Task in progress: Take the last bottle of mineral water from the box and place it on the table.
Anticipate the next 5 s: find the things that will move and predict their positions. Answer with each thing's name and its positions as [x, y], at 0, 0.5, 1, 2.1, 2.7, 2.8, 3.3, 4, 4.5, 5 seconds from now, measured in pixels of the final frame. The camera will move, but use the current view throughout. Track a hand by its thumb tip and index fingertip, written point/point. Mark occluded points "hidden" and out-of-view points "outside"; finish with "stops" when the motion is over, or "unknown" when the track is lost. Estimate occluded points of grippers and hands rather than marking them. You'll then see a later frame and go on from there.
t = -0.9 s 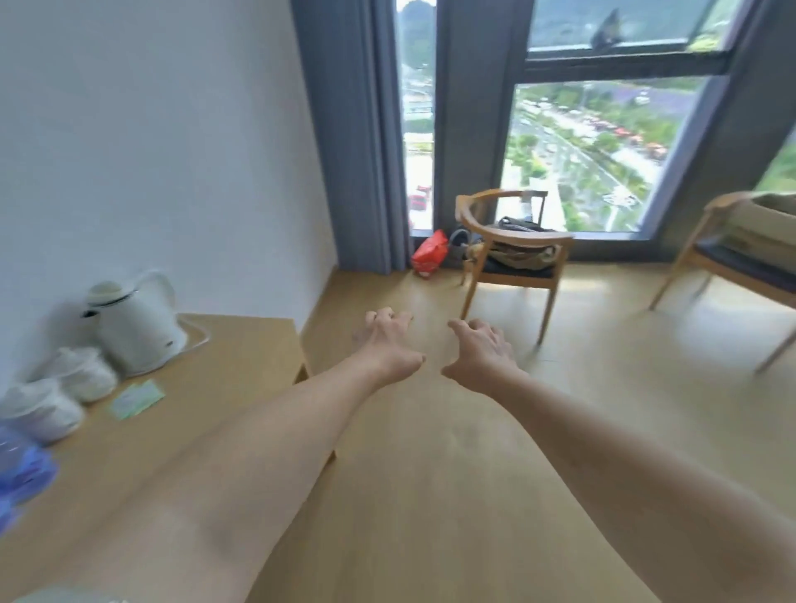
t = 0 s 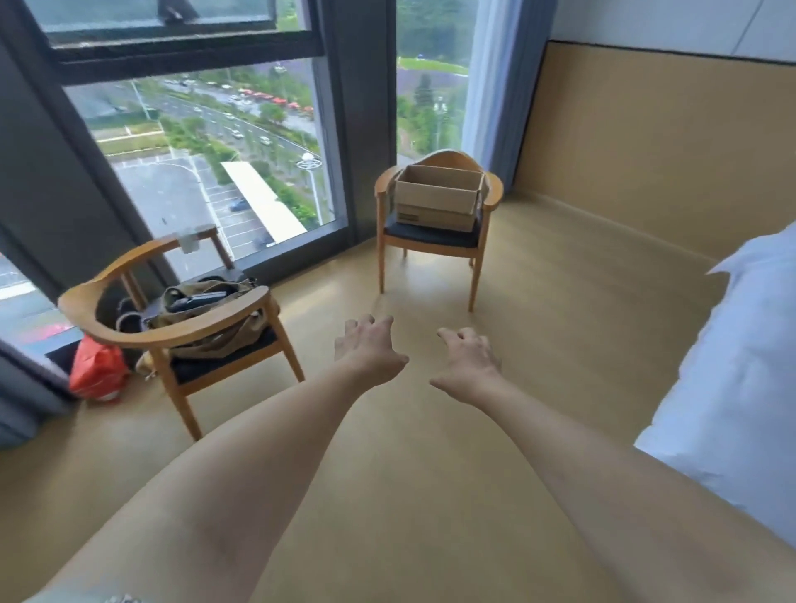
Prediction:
clear mineral water bottle with blue cap: hidden hidden hidden [430, 181] [431, 216] [432, 219] [431, 207] [389, 139] [306, 160] [239, 239]
left hand: [404, 355]/[389, 318] [419, 253]/[411, 232] [427, 203]/[419, 190] [418, 168]/[412, 166] [419, 201]/[411, 205] [419, 205]/[410, 209] [417, 195]/[412, 199] [361, 140]/[354, 138] [285, 160]/[270, 158] [234, 243]/[205, 251]
right hand: [432, 377]/[439, 332] [434, 262]/[440, 238] [434, 209]/[441, 195] [437, 177]/[440, 176] [427, 211]/[429, 214] [430, 215]/[429, 217] [427, 204]/[430, 205] [384, 140]/[384, 137] [308, 159]/[303, 150] [255, 228]/[232, 225]

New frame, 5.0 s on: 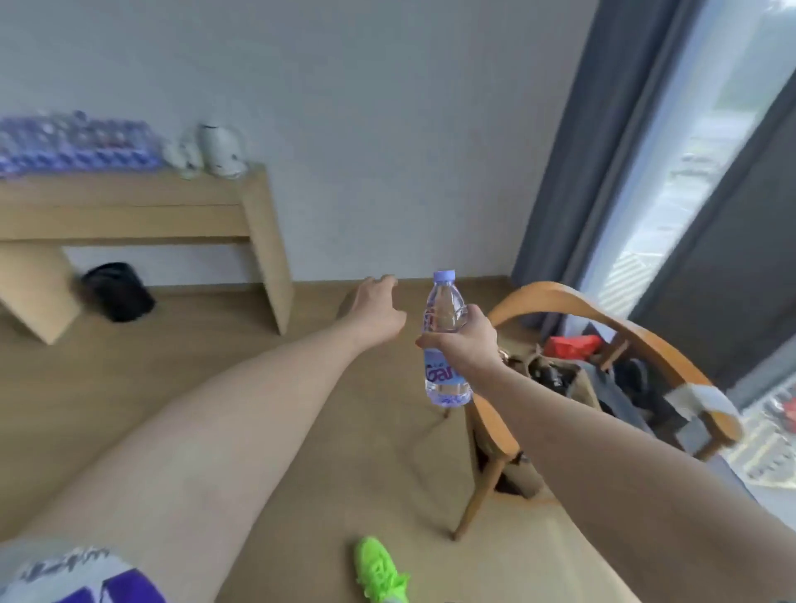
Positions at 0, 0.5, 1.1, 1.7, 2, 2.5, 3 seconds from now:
clear mineral water bottle with blue cap: [445, 341] [278, 255] [115, 221] [51, 187] [20, 165] outside outside
left hand: [401, 314]/[394, 287] [230, 253]/[216, 233] [62, 226]/[47, 215] outside outside outside outside
right hand: [418, 339]/[446, 321] [245, 242]/[268, 234] [78, 215]/[100, 204] [13, 178]/[38, 174] outside/[7, 149] outside outside

